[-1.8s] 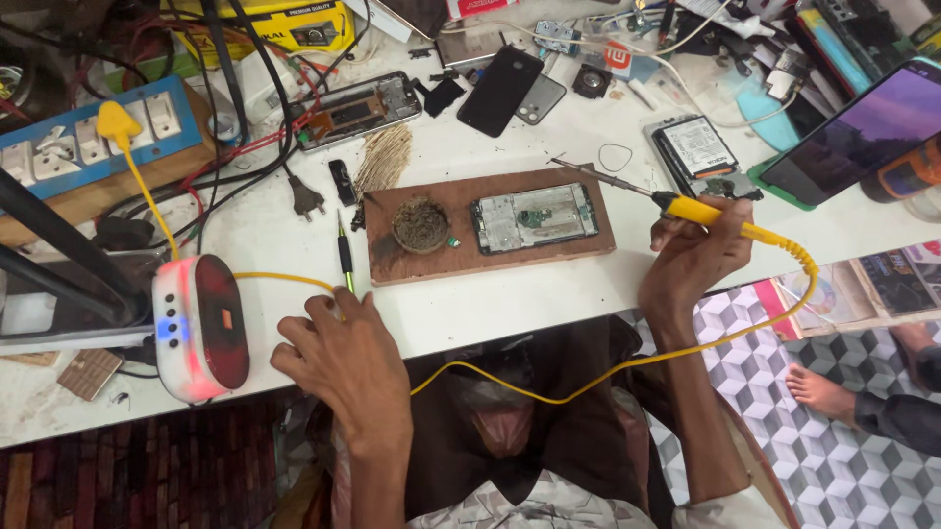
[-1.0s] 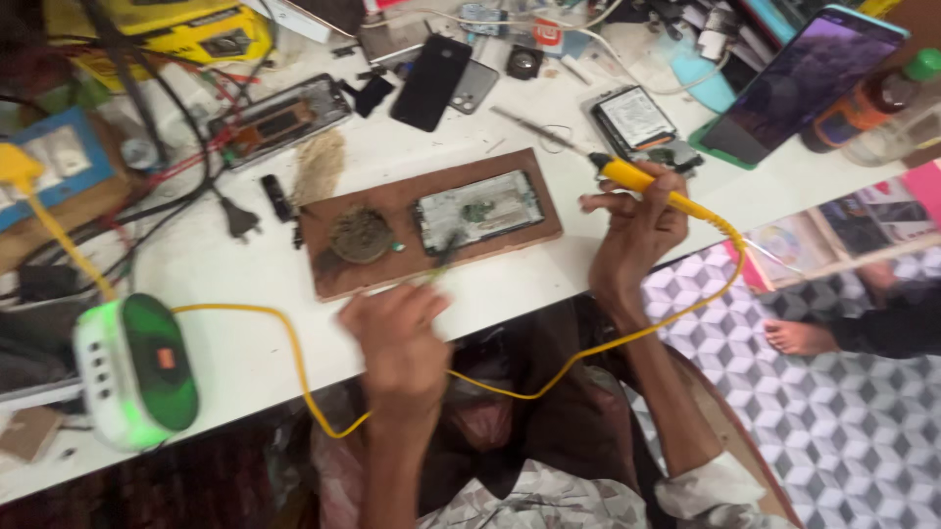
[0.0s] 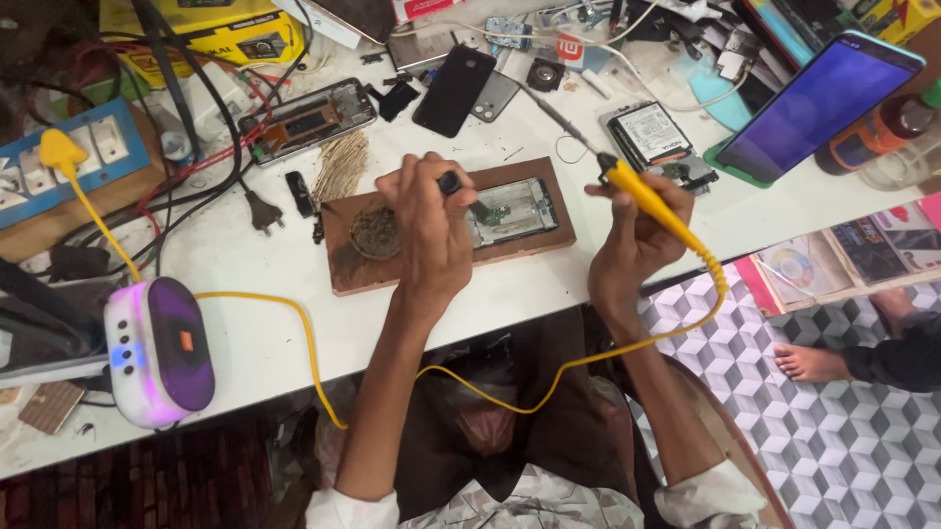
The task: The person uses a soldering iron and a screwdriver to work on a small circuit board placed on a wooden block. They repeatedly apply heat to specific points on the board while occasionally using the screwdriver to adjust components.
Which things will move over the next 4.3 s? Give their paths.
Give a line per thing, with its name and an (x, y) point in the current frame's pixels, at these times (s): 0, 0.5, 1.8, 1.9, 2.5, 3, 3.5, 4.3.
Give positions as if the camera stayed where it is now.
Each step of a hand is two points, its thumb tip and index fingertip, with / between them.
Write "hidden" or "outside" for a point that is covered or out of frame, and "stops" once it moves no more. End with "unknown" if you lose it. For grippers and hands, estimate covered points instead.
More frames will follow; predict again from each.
yellow soldering iron: (625, 178) (647, 209) (656, 211) (658, 213) (658, 212) (646, 212) (648, 218) (653, 221)
green and black screwdriver: (460, 193) (469, 181) (475, 167) (478, 169) (467, 166) (478, 175) stops
left hand: (471, 182)/(467, 183) (484, 175)/(477, 176) (495, 157)/(480, 157) (493, 157)/(482, 159) (483, 159)/(469, 150) (486, 167)/(483, 167) (487, 176)/(483, 173) (486, 161)/(481, 152)
right hand: (630, 194)/(643, 177) (683, 213)/(666, 201) (698, 212)/(672, 207) (696, 213)/(670, 207) (699, 212)/(672, 206) (677, 204)/(660, 206) (679, 207)/(661, 210) (685, 214)/(667, 214)

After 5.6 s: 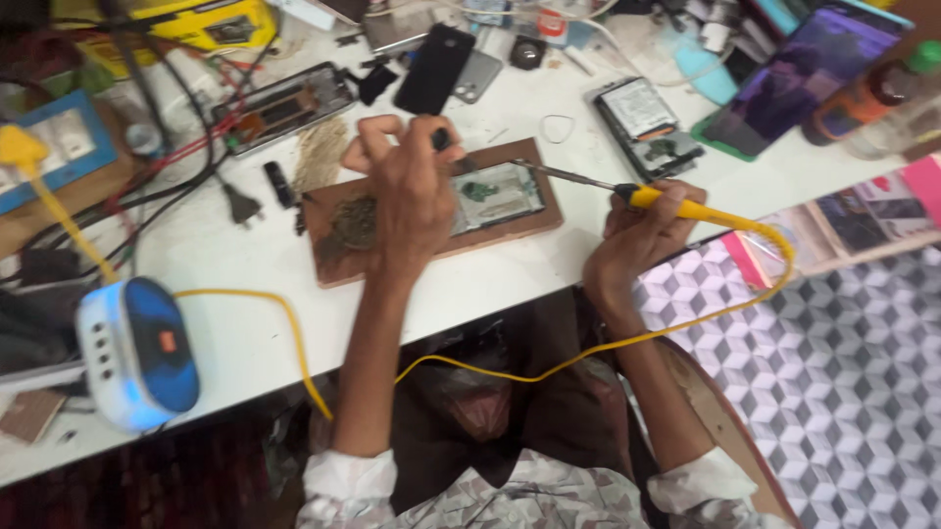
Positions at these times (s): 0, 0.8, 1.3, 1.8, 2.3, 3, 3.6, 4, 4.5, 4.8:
yellow soldering iron: (645, 197) (640, 198) (639, 198) (645, 200) (644, 201) (643, 200) (636, 190) (626, 181) (600, 191) (601, 192)
green and black screwdriver: (447, 148) (457, 181) (460, 183) (467, 177) (453, 178) (458, 159) (480, 140) (477, 144) (467, 140) (463, 139)
left hand: (442, 156)/(453, 140) (475, 175)/(467, 174) (474, 179)/(470, 172) (485, 170)/(477, 164) (457, 177)/(459, 172) (482, 152)/(463, 149) (499, 144)/(483, 126) (493, 139)/(484, 133) (482, 134)/(473, 128) (479, 134)/(467, 127)
right hand: (683, 195)/(658, 193) (679, 195)/(651, 192) (680, 195)/(655, 192) (688, 198)/(659, 194) (680, 199)/(655, 195) (684, 194)/(663, 194) (678, 175)/(658, 182) (663, 161)/(648, 165) (633, 174)/(621, 177) (635, 175)/(623, 178)

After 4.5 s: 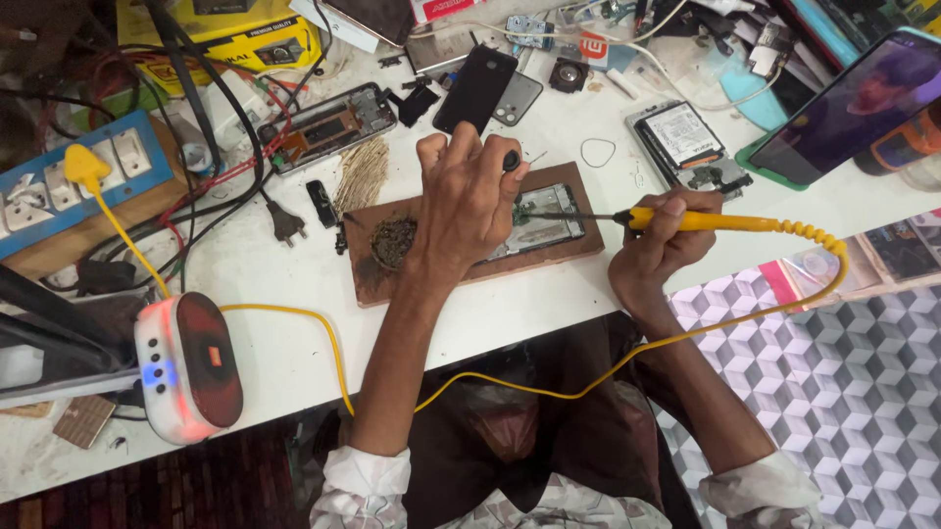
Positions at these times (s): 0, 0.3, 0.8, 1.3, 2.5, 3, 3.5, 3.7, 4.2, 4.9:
yellow soldering iron: (644, 219) (645, 220) (644, 219) (643, 219) (635, 199) (619, 161) (608, 161) (601, 163) (610, 162) (610, 156)
green and black screwdriver: (512, 169) (507, 169) (504, 165) (503, 167) (507, 170) (512, 244) (648, 477) (691, 514) (682, 466) (672, 465)
left hand: (527, 164)/(518, 157) (524, 164)/(512, 157) (521, 160)/(510, 151) (521, 160)/(510, 149) (520, 164)/(510, 155) (533, 234)/(508, 212) (646, 522)/(647, 514) outside (680, 484)/(667, 493) (674, 481)/(665, 491)
right hand: (679, 204)/(666, 205) (681, 204)/(667, 206) (679, 205)/(664, 207) (678, 206)/(664, 206) (653, 170)/(648, 185) (613, 139)/(614, 151) (597, 130)/(600, 147) (585, 141)/(593, 158) (589, 141)/(597, 157) (590, 132)/(596, 152)

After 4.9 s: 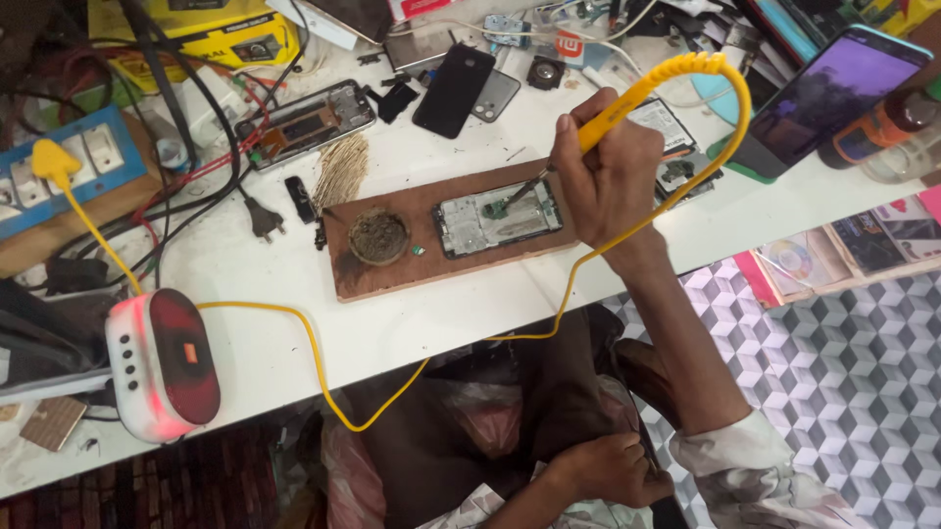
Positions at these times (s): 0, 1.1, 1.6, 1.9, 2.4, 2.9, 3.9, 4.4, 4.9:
yellow soldering iron: (581, 140) (581, 149) (575, 155) (578, 159) (601, 145) (588, 135) (568, 129) (555, 144) (575, 158)
green and black screwdriver: (647, 448) hidden (453, 381) (333, 327) (345, 288) (330, 292) stops
left hand: (650, 464)/(641, 474) (654, 509)/(644, 512) (454, 394)/(462, 384) (323, 354)/(340, 324) (314, 353)/(341, 309) (644, 148)/(616, 79) (604, 115)/(601, 86) (604, 112)/(596, 79) (614, 139)/(612, 109)
right hand: (561, 116)/(567, 137) (570, 121)/(576, 135) (566, 131)/(575, 150) (571, 137)/(577, 153) (571, 136)/(579, 154) (544, 154)/(559, 158) (758, 203)/(848, 168) (769, 230)/(859, 178) (835, 165)/(874, 133)

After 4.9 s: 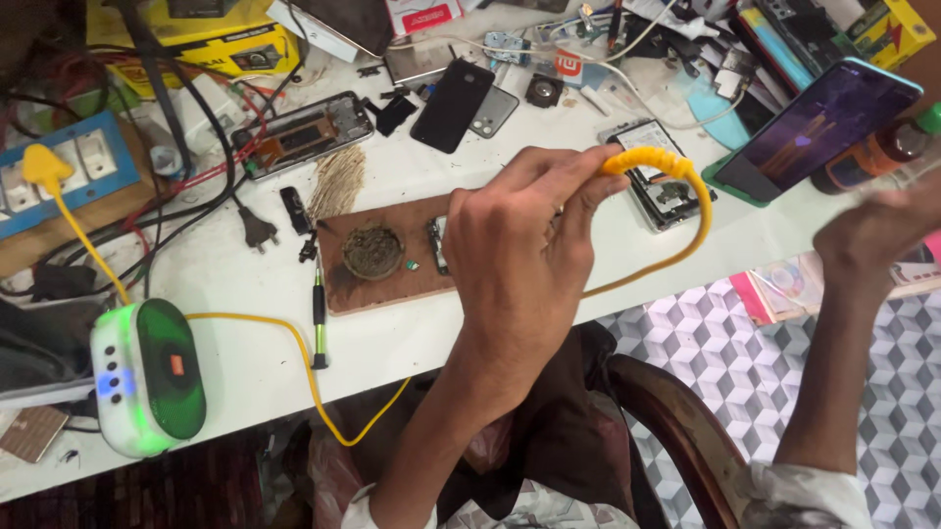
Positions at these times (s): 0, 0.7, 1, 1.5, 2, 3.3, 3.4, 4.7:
yellow soldering iron: (573, 191) (568, 200) (598, 211) (645, 329) (706, 283) (778, 315) (774, 310) (722, 258)
left hand: (612, 173)/(610, 143) (599, 184)/(602, 148) (629, 209)/(652, 172) (667, 428)/(678, 428) (533, 265)/(471, 207) (538, 243)/(467, 204) (537, 233)/(457, 202) (534, 263)/(525, 251)
right hand: (826, 189)/(864, 158) (683, 312)/(709, 308) (678, 429)/(737, 439) (638, 368)/(651, 310) (718, 285)/(722, 280) (794, 326)/(787, 322) (791, 324)/(784, 322) (727, 275)/(729, 253)

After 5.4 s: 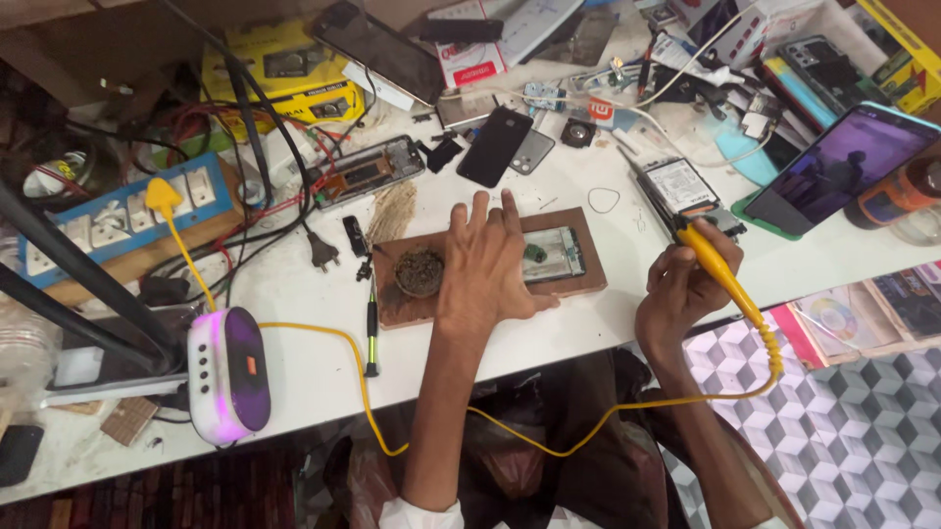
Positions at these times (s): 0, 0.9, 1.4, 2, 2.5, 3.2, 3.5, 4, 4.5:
yellow soldering iron: (695, 242) (690, 252) (503, 294) (487, 286) (667, 267) (648, 261) (634, 251) (637, 253) (645, 252)
left hand: (555, 305)/(498, 197) (538, 378)/(520, 355) (523, 523)/(531, 517) (489, 500)/(490, 488) (440, 467)/(436, 466) (454, 450)/(449, 483) (463, 461)/(454, 490) (540, 428)/(508, 411) (376, 373)/(356, 382)
right hand: (688, 246)/(698, 230) (699, 250)/(692, 236) (493, 300)/(494, 284) (477, 295)/(474, 275) (690, 254)/(667, 260) (664, 243)/(647, 253) (649, 235)/(634, 244) (653, 239)/(635, 245) (667, 238)/(646, 247)

